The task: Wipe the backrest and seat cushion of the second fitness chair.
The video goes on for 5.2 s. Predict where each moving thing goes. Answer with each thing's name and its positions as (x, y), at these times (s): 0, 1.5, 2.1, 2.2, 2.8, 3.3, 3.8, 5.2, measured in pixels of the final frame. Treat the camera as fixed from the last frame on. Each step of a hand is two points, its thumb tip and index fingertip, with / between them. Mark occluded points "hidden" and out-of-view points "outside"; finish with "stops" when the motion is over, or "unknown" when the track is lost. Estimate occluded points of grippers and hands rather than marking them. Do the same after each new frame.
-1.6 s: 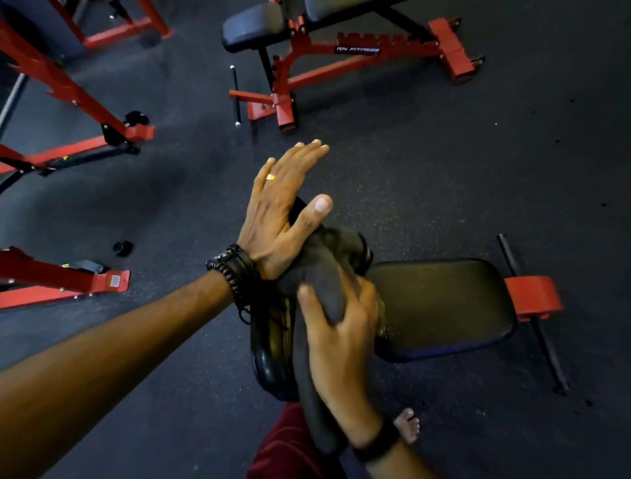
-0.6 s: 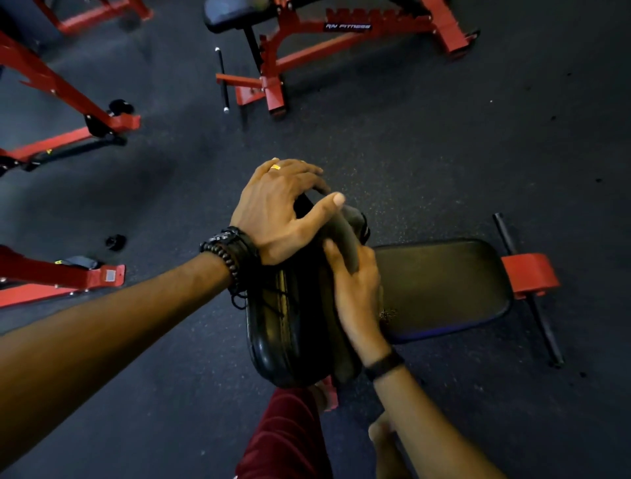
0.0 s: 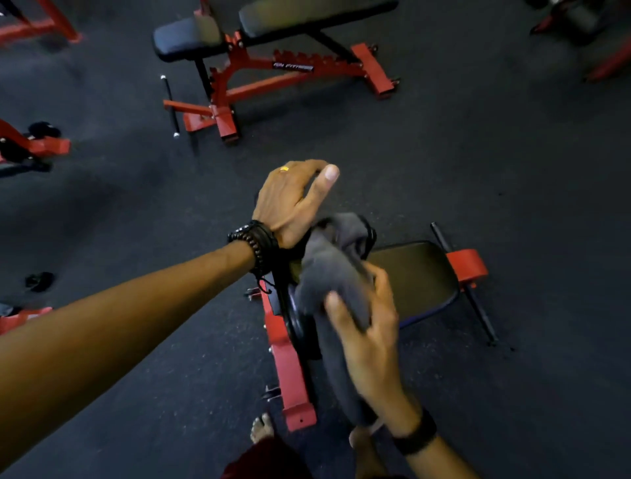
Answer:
grey and pink cleaning cloth: (333, 286) (336, 320) (331, 272) (336, 273) (391, 326) (443, 265) (476, 284) (468, 233)
left hand: (329, 164)/(332, 175) (383, 306)/(394, 270) (380, 296)/(373, 278) (384, 298)/(382, 275) (406, 286)/(392, 220) (481, 325)/(453, 275) (594, 285)/(618, 261) (568, 239)/(552, 234)
right hand: (316, 302)/(334, 262) (351, 305)/(353, 311) (339, 263)/(337, 258) (341, 270)/(338, 263) (395, 310)/(387, 310) (456, 332)/(492, 286) (612, 321)/outside (565, 181)/(548, 181)

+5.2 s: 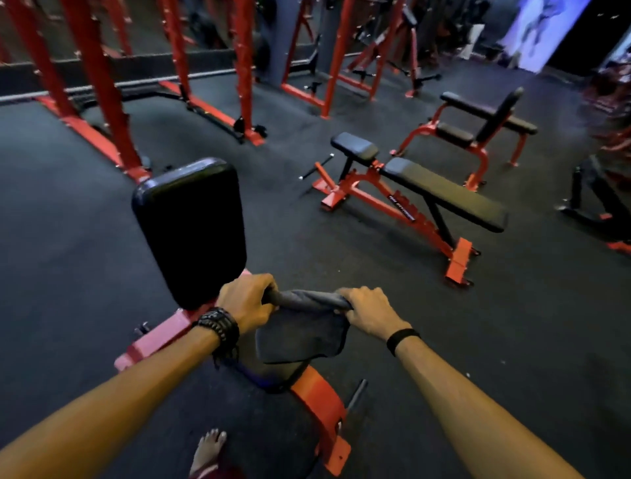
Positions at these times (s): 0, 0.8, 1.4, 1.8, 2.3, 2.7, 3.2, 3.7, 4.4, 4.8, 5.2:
grey and pink cleaning cloth: (303, 321) (292, 339) (257, 331) (257, 331) (252, 330) (233, 312) (254, 297) (248, 290) (258, 297) (249, 295) (247, 297)
left hand: (277, 302)/(274, 291) (256, 340)/(256, 331) (231, 343)/(197, 331) (254, 331)/(221, 327) (241, 337)/(225, 355) (231, 337)/(214, 349) (238, 332)/(216, 336) stops
right hand: (339, 305)/(336, 299) (314, 313)/(310, 300) (269, 295)/(262, 281) (274, 293)/(273, 288) (256, 360)/(239, 349) (230, 330)/(224, 317) (252, 306)/(251, 296) (246, 288)/(248, 277) (257, 303)/(259, 291) (237, 299)/(240, 286) (227, 302)/(229, 290)

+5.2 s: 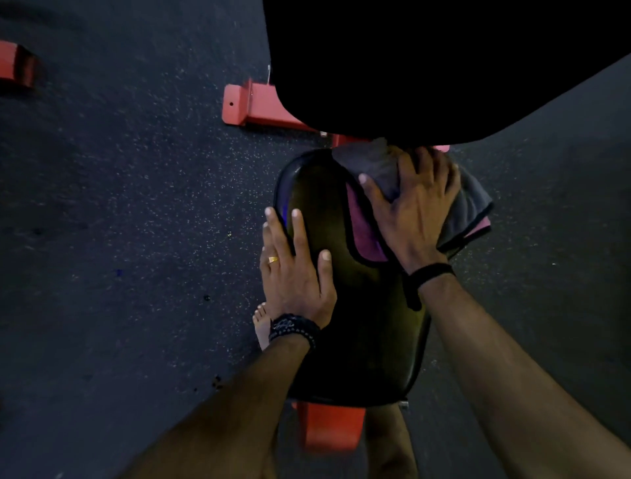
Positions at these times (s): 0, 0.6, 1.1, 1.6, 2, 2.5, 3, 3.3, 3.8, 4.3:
grey and pink cleaning cloth: (406, 198) (335, 183) (319, 197) (314, 264) (313, 357) (318, 362) (418, 268) (428, 227) (430, 193) (410, 234)
left hand: (323, 250)/(291, 215) (303, 257)/(270, 222) (247, 288)/(229, 250) (272, 276)/(256, 233) (267, 278)/(241, 228) (311, 264)/(290, 221) (343, 253)/(316, 209) stops
right hand: (366, 174)/(395, 152) (277, 208)/(284, 169) (263, 213)/(277, 181) (255, 281)/(252, 250) (296, 411)/(280, 390) (276, 403)/(262, 387) (422, 249)/(451, 231) (429, 225)/(467, 208) (444, 174)/(473, 161) (388, 220)/(420, 201)

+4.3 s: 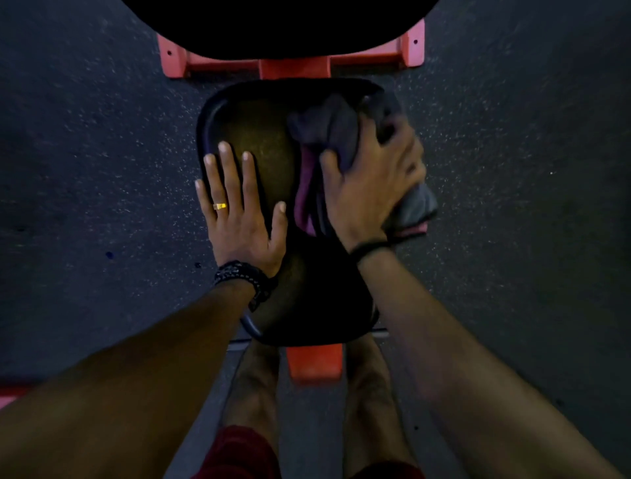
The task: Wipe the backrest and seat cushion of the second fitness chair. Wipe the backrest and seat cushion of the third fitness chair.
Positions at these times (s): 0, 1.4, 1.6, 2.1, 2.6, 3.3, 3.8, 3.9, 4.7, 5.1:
grey and pink cleaning cloth: (355, 163) (299, 277) (359, 191) (333, 249) (348, 250) (370, 130) (351, 303) (332, 317) hidden hidden
left hand: (280, 198)/(242, 154) (126, 196)/(103, 169) (174, 202)/(160, 165) (176, 203)/(164, 164) (238, 181)/(232, 151) (248, 194)/(238, 146) (213, 224)/(206, 184) (188, 262)/(186, 220) outside unknown
right hand: (322, 151)/(357, 122) (259, 306)/(260, 274) (341, 183)/(373, 170) (309, 242)/(335, 209) (321, 261)/(327, 222) (361, 121)/(389, 101) (330, 294)/(365, 277) (308, 303)/(340, 283) unknown

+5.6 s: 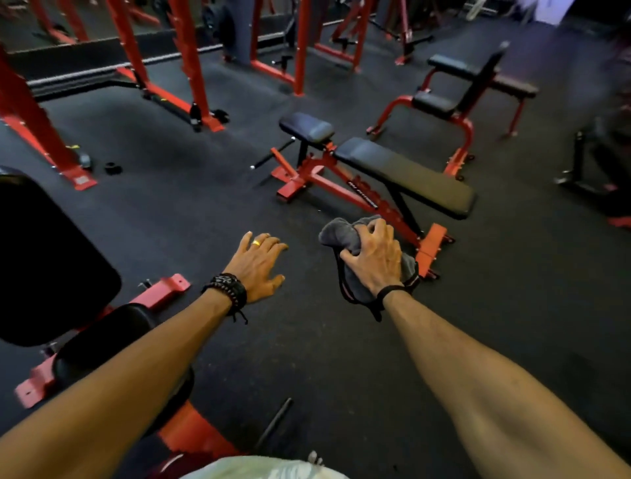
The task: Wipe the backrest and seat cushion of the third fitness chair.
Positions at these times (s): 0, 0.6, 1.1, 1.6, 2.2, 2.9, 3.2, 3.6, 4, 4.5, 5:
grey and pink cleaning cloth: (363, 259) (397, 227) (339, 142) (311, 110) (277, 80) (277, 81) (288, 83) (296, 82) (300, 68) (300, 76) (302, 93)
left hand: (285, 274)/(285, 241) (329, 224)/(328, 200) (294, 139)/(293, 128) (274, 99)/(277, 94) (246, 74)/(246, 68) (255, 70)/(260, 70) (271, 66)/(277, 66) (286, 73)/(293, 75) (295, 67)/(302, 72) (306, 68)/(318, 70) (299, 85)/(309, 90)
right hand: (344, 251)/(357, 234) (382, 216)/(396, 204) (330, 133)/(341, 124) (305, 103)/(312, 97) (270, 76)/(277, 72) (272, 77)/(279, 74) (283, 80)/(292, 79) (296, 77)/(302, 79) (305, 62)/(310, 66) (307, 66)/(314, 80) (299, 88)/(298, 97)

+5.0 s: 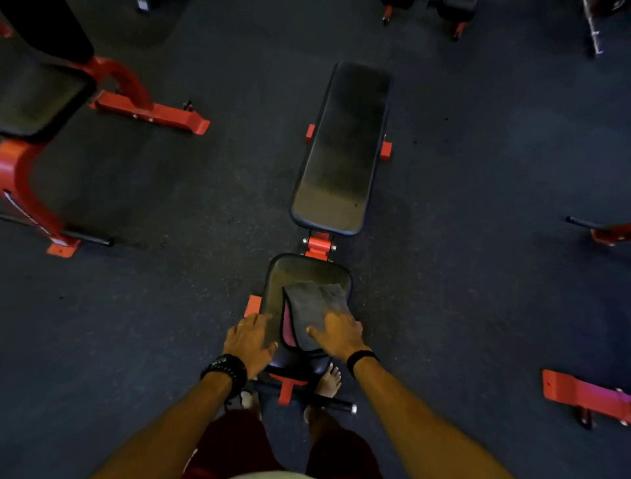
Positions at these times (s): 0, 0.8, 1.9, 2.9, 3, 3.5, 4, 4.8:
grey and pink cleaning cloth: (315, 314) (324, 300) (331, 317) (338, 273) (337, 270) (318, 261) (335, 270) (274, 334)
left hand: (275, 339)/(268, 311) (294, 285)/(290, 268) (294, 288)/(289, 269) (294, 289)/(288, 270) (294, 288)/(289, 269) (293, 289)/(287, 269) (293, 290)/(288, 269) (245, 277)/(238, 265)
right hand: (310, 325)/(326, 321) (316, 281)/(333, 271) (336, 308)/(351, 313) (337, 256)/(352, 256) (335, 260)/(351, 257) (286, 244)/(303, 247) (323, 257)/(343, 257) (251, 368)/(248, 357)

